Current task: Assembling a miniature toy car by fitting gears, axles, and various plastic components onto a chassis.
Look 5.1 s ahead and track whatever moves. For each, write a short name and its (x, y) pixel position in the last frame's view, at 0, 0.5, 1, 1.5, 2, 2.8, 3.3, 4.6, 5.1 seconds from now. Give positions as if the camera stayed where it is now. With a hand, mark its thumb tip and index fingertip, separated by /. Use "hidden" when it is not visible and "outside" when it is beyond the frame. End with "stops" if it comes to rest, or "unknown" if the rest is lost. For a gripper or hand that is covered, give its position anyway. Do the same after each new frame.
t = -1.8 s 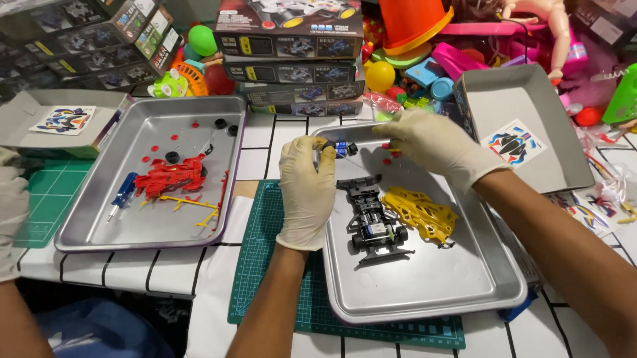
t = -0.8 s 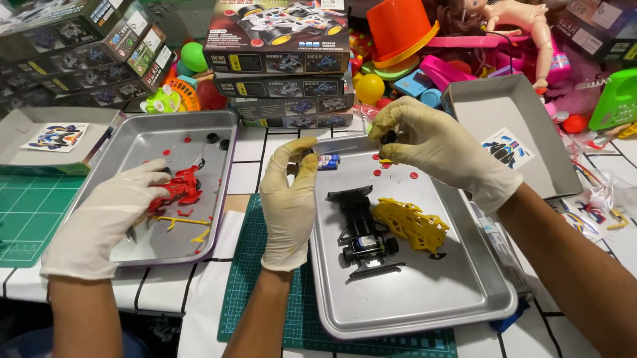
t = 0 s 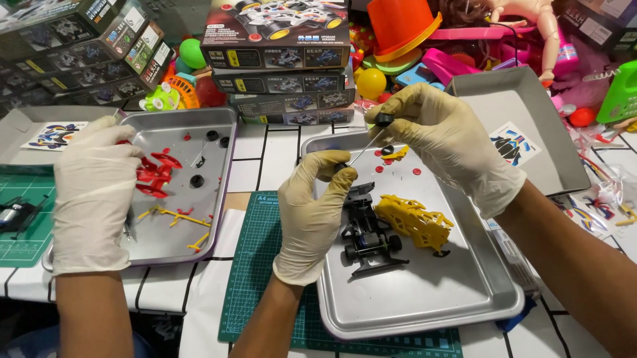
left hand: (353, 170)/(346, 159) (351, 170)/(344, 158) (351, 170)/(344, 158) (349, 169)/(343, 158) (347, 169)/(344, 159) (348, 169)/(348, 162) (343, 166)/(348, 164) stops
right hand: (389, 127)/(386, 114) (384, 126)/(383, 115) (386, 125)/(387, 112) (383, 127)/(386, 112) (383, 125)/(387, 112) (379, 130)/(383, 117) (376, 135)/(379, 117) (391, 137)/(371, 99) (386, 136)/(371, 125)

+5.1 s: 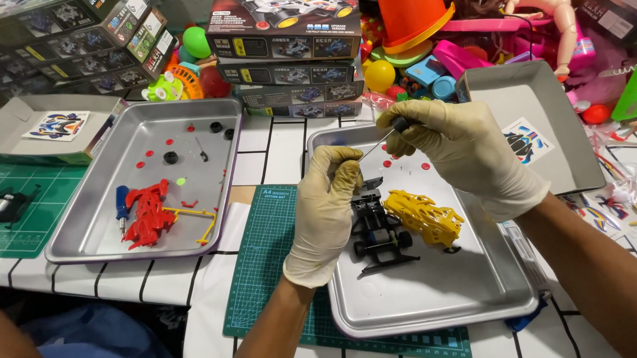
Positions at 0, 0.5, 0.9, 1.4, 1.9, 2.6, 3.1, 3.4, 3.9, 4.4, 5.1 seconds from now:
metal axle with black wheel: (381, 141) (383, 143) (376, 146) (375, 145) (359, 133) (373, 157) (368, 157) (369, 159) (361, 161) (349, 156) (343, 160)
black toy wheel: (394, 149) (394, 149) (394, 149) (394, 149) (394, 149) (393, 151) (407, 161) (400, 159) (381, 165) (382, 191) (377, 200)
left hand: (353, 161)/(359, 160) (356, 161)/(361, 157) (352, 161)/(354, 156) (352, 162)/(351, 156) (344, 155)/(340, 148) (356, 168)/(362, 164) (355, 164)/(361, 156) (357, 164)/(362, 157) (388, 186)/(366, 149) (382, 195)/(366, 147) (388, 201)/(366, 149)
right hand: (402, 129)/(386, 118) (411, 124)/(392, 98) (396, 134)/(387, 121) (394, 133)/(386, 123) (406, 116)/(396, 110) (397, 154)/(392, 145) (396, 161)/(391, 148) (392, 154)/(385, 146) (382, 159)/(376, 148) (375, 191)/(370, 177) (382, 201)/(369, 183)

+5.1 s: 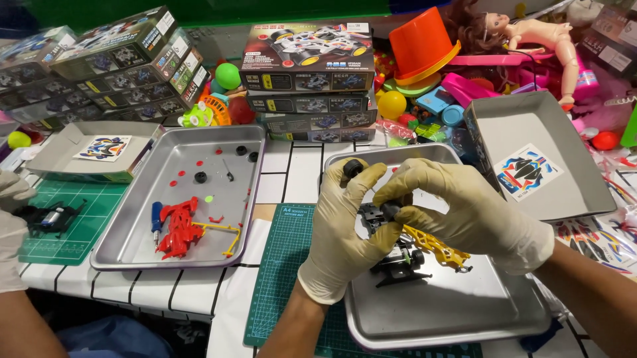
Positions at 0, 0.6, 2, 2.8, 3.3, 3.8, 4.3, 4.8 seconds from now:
metal axle with black wheel: (360, 177) (377, 186) (390, 196) (390, 194) (374, 185) (381, 193) stops
black toy wheel: (390, 210) (398, 211) (410, 229) (407, 220) hidden hidden hidden hidden
small yellow plastic part: (425, 170) (425, 170) hidden hidden (411, 178) (425, 167) hidden hidden
left hand: (400, 214)/(380, 168) (408, 224)/(358, 144) (422, 235)/(356, 149) (412, 224)/(346, 139) (386, 192)/(371, 176) (371, 190)/(377, 191) stops
right hand: (395, 213)/(383, 198) (406, 215)/(392, 143) (416, 234)/(381, 170) (419, 218)/(378, 166) (418, 180)/(408, 171) (433, 172)/(425, 166) (406, 185)/(405, 183) (413, 174)/(411, 175)

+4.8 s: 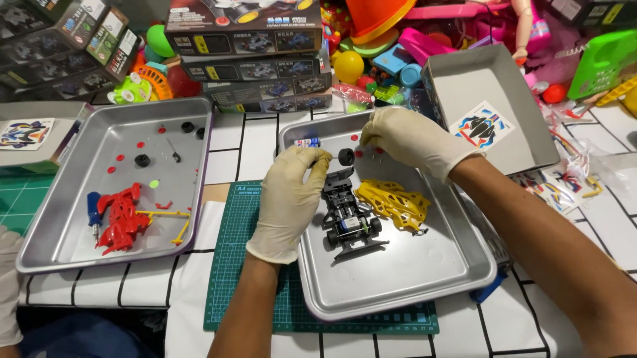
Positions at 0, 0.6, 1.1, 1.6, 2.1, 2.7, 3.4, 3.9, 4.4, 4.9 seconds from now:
metal axle with black wheel: (337, 157) (300, 216) (377, 197) (360, 134) (349, 135) (352, 162) (354, 169) (314, 151) (323, 158) (329, 167)
black toy wheel: hidden hidden outside (395, 126) (385, 127) (366, 198) (364, 202) (328, 170) (337, 182) (346, 184)
left hand: (323, 156)/(329, 155) (307, 240)/(312, 228) (367, 226)/(366, 219) (359, 138)/(347, 124) (350, 146)/(339, 116) (346, 147)/(344, 132) (350, 151)/(346, 141) (299, 139)/(297, 123) (318, 146)/(319, 133) (321, 156)/(322, 143)
right hand: (369, 136)/(368, 137) (605, 345)/(565, 333) outside/(548, 356) (386, 142)/(377, 113) (373, 140)/(361, 119) (358, 214)/(348, 124) (358, 214)/(344, 145) (383, 147)/(378, 134) (376, 153)/(374, 146) (384, 147)/(380, 142)

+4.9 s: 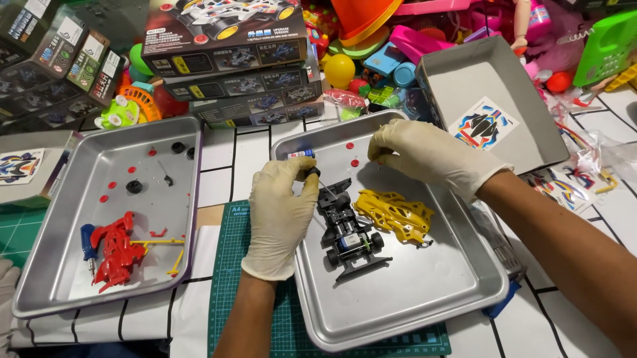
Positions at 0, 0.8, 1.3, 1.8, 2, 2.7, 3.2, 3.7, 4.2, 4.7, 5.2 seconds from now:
metal axle with black wheel: (322, 185) (334, 167) (327, 169) (320, 171) (317, 172) (313, 182) (313, 174) (320, 176) (324, 173) (327, 174) (308, 173)
black toy wheel: (341, 202) (361, 155) hidden hidden hidden hidden hidden (406, 181) (406, 182) (405, 182) hidden
black toy car chassis: (346, 231) (346, 231) (346, 231) (346, 231) (346, 231) (346, 231) (353, 200) (354, 196) (355, 201) (355, 203) (344, 196)
left hand: (313, 174)/(313, 161) (335, 178)/(326, 161) (337, 186)/(345, 186) (334, 188)/(352, 182) (305, 175)/(320, 159) (303, 182)/(313, 177) (297, 178)/(308, 171) (312, 178)/(320, 174) (313, 176)/(321, 171) (317, 177)/(325, 172) (315, 171)/(313, 163)
right hand: (380, 158)/(375, 153) (353, 168)/(344, 152) (361, 184)/(353, 180) (381, 184)/(344, 180) (380, 157)/(348, 149) (348, 191)/(332, 183) (370, 173)/(352, 146) (369, 173)/(351, 145) (368, 177)/(349, 150) (367, 175)/(348, 149) (357, 174)/(339, 140)

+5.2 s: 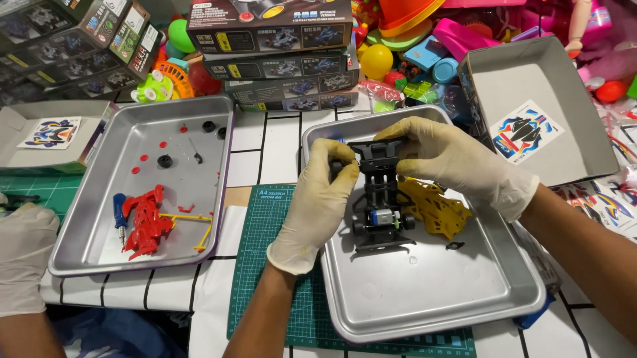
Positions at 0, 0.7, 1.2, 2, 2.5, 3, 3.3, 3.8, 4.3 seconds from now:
metal axle with black wheel: (343, 166) (352, 152) (349, 153) (341, 152) (347, 159) (350, 157) stops
black toy car chassis: (380, 193) (401, 174) (400, 174) (398, 163) (404, 164) (403, 162) (407, 162) (416, 159) (408, 157)
left hand: (350, 165)/(349, 156) (348, 151)/(336, 133) (345, 151)/(326, 117) (336, 144)/(334, 125) (337, 148)/(350, 149) (346, 154)/(351, 143) (345, 156)/(355, 142) (350, 158)/(351, 133) (345, 153)/(349, 134)
right hand: (392, 172)/(376, 136) (395, 154)/(382, 111) (387, 156)/(377, 113) (380, 157)/(376, 123) (388, 150)/(392, 133) (387, 142)/(390, 127) (385, 151)/(392, 132) (386, 149)/(396, 132) (389, 142)/(397, 126)

